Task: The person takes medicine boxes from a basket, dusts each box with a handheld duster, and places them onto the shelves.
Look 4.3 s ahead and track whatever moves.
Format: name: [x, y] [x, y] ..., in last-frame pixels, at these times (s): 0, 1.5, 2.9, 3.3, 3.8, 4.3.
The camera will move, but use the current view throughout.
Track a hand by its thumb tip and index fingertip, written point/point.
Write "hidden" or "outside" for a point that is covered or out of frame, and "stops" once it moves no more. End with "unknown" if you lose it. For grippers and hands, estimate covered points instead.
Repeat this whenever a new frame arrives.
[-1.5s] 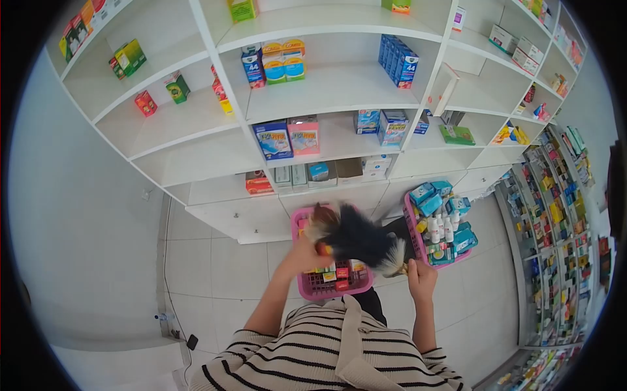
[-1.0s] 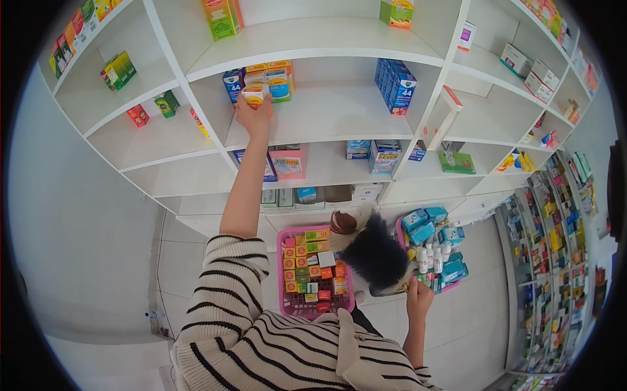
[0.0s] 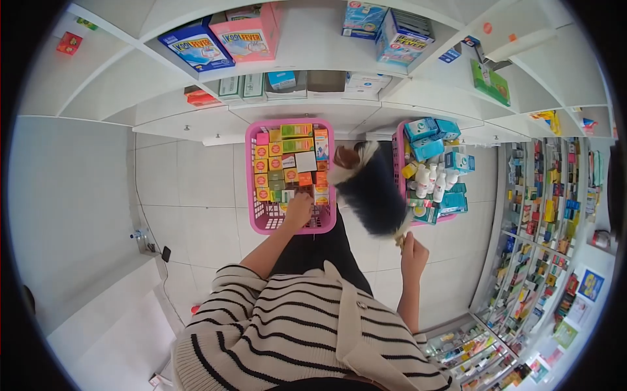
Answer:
black and white feather duster: [372, 194] [364, 206] [290, 282] [285, 291] [299, 241] [288, 235]
orange and white Combi medicine box: [321, 199] [298, 210] hidden [275, 217] [261, 259] [252, 262]
left hand: [309, 208]/[312, 203] [284, 200]/[303, 191] [267, 248]/[276, 221] [247, 231]/[272, 212] [240, 243]/[271, 226] [232, 239]/[259, 223]
right hand: [409, 234]/[405, 247] [385, 257]/[368, 270] [391, 279]/[410, 281] [374, 289]/[391, 289] [378, 274]/[382, 280] [362, 273]/[368, 277]

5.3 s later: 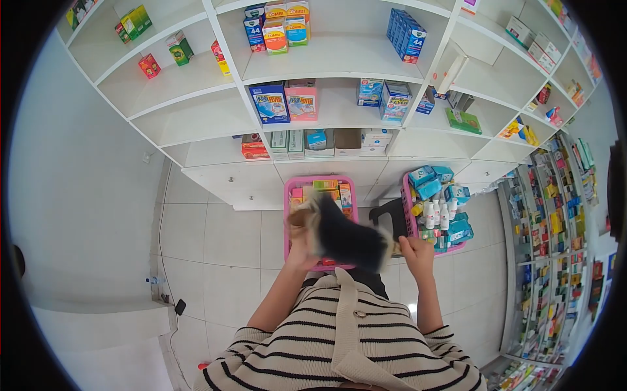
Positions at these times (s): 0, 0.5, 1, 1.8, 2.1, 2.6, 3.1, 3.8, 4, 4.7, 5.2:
black and white feather duster: [343, 235] [360, 206] [387, 193] [377, 176] [375, 183] [388, 201] [385, 228] [381, 218] [359, 219] [331, 233] [329, 230]
orange and white Combi medicine box: [320, 224] [327, 218] [300, 47] [303, 25] [301, 29] hidden hidden [297, 37] stops
orange and white Combi medicine box: hidden hidden [347, 231] [347, 231] [347, 231] [347, 231] [346, 229] [341, 218] [328, 222] hidden hidden
left hand: [302, 220]/[321, 211] [338, 225]/[325, 201] [313, 51]/[279, 48] [310, 44]/[303, 42] [302, 46]/[294, 45] [328, 163]/[328, 158] [346, 237]/[347, 229] [333, 211]/[336, 203] [311, 204]/[330, 203] [304, 220]/[321, 215] [311, 215]/[330, 211]
right hand: [402, 237]/[406, 247] [416, 226]/[418, 238] [429, 218]/[428, 229] [420, 194]/[420, 206] [418, 198]/[419, 211] [419, 227]/[410, 242] [409, 253]/[401, 264] [409, 248]/[397, 265] [396, 243]/[391, 259] [387, 226]/[395, 233] [391, 229]/[399, 237]

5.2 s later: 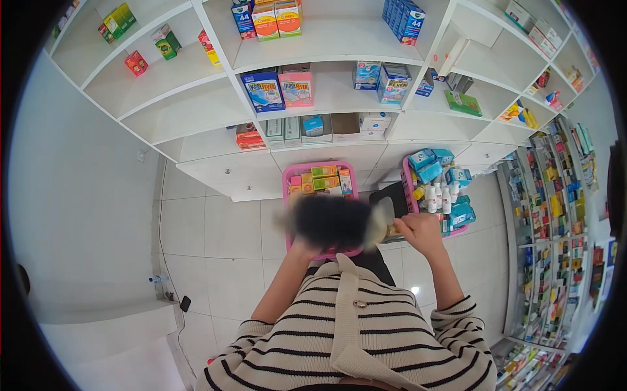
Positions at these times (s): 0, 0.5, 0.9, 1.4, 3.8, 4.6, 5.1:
black and white feather duster: [332, 221] [341, 207] [337, 221] [341, 207] [352, 207] [361, 216] [346, 191]
orange and white Combi medicine box: hidden [318, 236] [320, 235] [322, 232] hidden [311, 189] [299, 179]
left hand: [313, 206]/[332, 201] [304, 208]/[322, 204] [308, 214]/[328, 208] [299, 208]/[325, 200] [318, 217]/[319, 202] [307, 200]/[324, 191] [307, 185]/[298, 169]
right hand: [397, 217]/[405, 225] [403, 217]/[410, 224] [399, 220]/[406, 228] [397, 227]/[403, 236] [404, 230]/[408, 240] [413, 232]/[416, 242] [408, 213]/[413, 224]

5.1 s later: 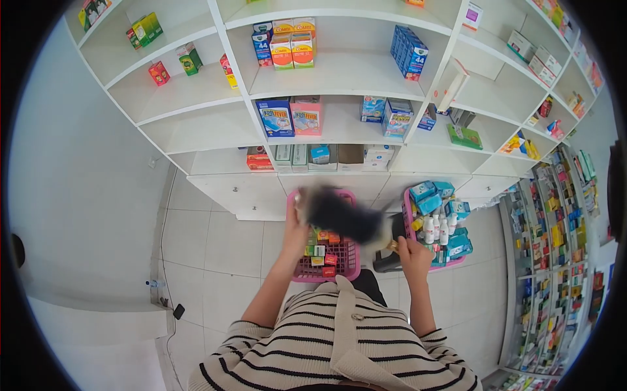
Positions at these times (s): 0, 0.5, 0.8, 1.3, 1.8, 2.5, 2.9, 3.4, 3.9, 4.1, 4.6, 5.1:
black and white feather duster: [343, 217] [376, 224] [383, 225] [386, 225] [385, 225] [387, 228] [383, 226] [372, 241] [369, 247] [367, 251] [361, 235] [348, 209]
orange and white Combi medicine box: [301, 202] [283, 73] [280, 61] stops
green and pink medicine box: [317, 261] [317, 261] [317, 261] [317, 261] [317, 261] [317, 261] [317, 261] [317, 261] [318, 262] [316, 260] [302, 226] [321, 237]
left hand: [308, 208]/[301, 193] [282, 77]/[269, 62] [289, 72]/[264, 59] [295, 62]/[263, 52] [287, 69]/[264, 56] [300, 101]/[275, 90] [307, 241]/[305, 235] [316, 266]/[308, 254] [318, 268]/[316, 258] [319, 266]/[316, 257] [284, 217]/[301, 209] [304, 219]/[323, 219]
right hand: [399, 240]/[404, 251] [412, 252]/[410, 263] [416, 256]/[412, 267] [419, 258]/[413, 268] [419, 257]/[413, 267] [417, 263]/[411, 275] [410, 259]/[404, 269] [400, 266]/[397, 275] [399, 275]/[397, 282] [398, 278]/[396, 284] [398, 258]/[391, 270] [396, 242]/[395, 254]

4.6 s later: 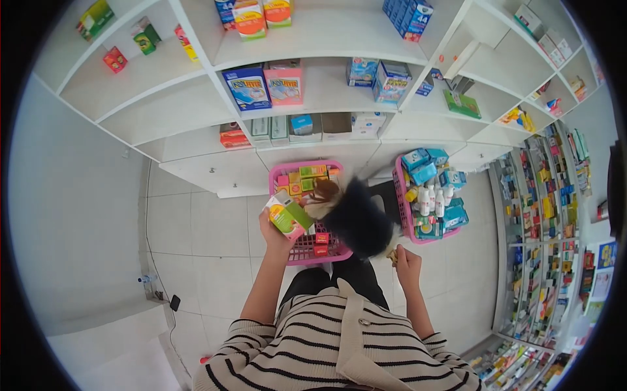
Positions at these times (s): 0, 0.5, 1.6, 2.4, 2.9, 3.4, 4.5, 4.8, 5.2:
black and white feather duster: [357, 219] [343, 195] [331, 242] [345, 228] [328, 251] [338, 252] [334, 252] [348, 221] [332, 230]
green and pink medicine box: [289, 215] [314, 232] hidden [300, 257] hidden hidden [290, 221] [291, 227] [288, 195]
left hand: [268, 208]/[286, 195] [292, 213]/[315, 211] [287, 225]/[313, 218] [299, 235]/[314, 220] [294, 230]/[323, 220] [293, 234]/[315, 218] [277, 220]/[296, 208] [282, 223]/[296, 208] [320, 241]/[301, 215]
right hand: [400, 245]/[392, 256] [400, 232]/[399, 244] [396, 240]/[400, 248] [408, 247]/[411, 254] [398, 251]/[404, 260] [409, 246]/[412, 253] [400, 252]/[404, 261] [407, 246]/[413, 256] [407, 242]/[414, 253]

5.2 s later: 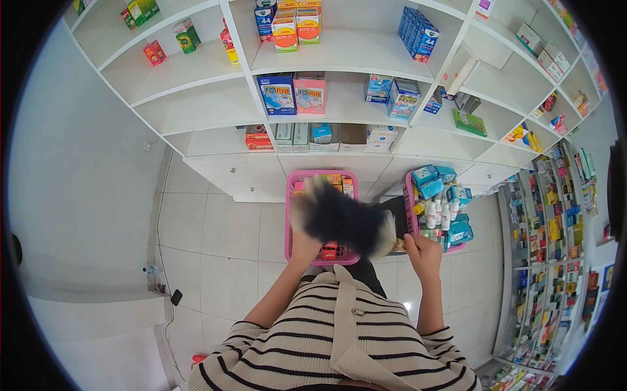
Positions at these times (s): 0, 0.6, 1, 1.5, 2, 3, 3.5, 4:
black and white feather duster: [343, 219] [354, 224] [382, 196] [397, 194] [401, 171] [387, 161] [386, 177] [377, 212]
green and pink medicine box: [307, 181] [309, 124] [311, 83] [322, 40] [322, 33] [316, 26] hidden hidden
left hand: [331, 228]/[316, 203] [335, 225]/[322, 203] [328, 99]/[297, 79] [337, 46]/[308, 31] [321, 45]/[304, 27] [322, 45]/[307, 27] [312, 210]/[312, 202] [319, 229]/[320, 221]
right hand: [410, 234]/[415, 246] [416, 229]/[422, 240] [428, 224]/[429, 235] [438, 224]/[436, 236] [445, 199]/[443, 211] [431, 178]/[432, 190] [401, 215]/[402, 222] [385, 250]/[386, 254]

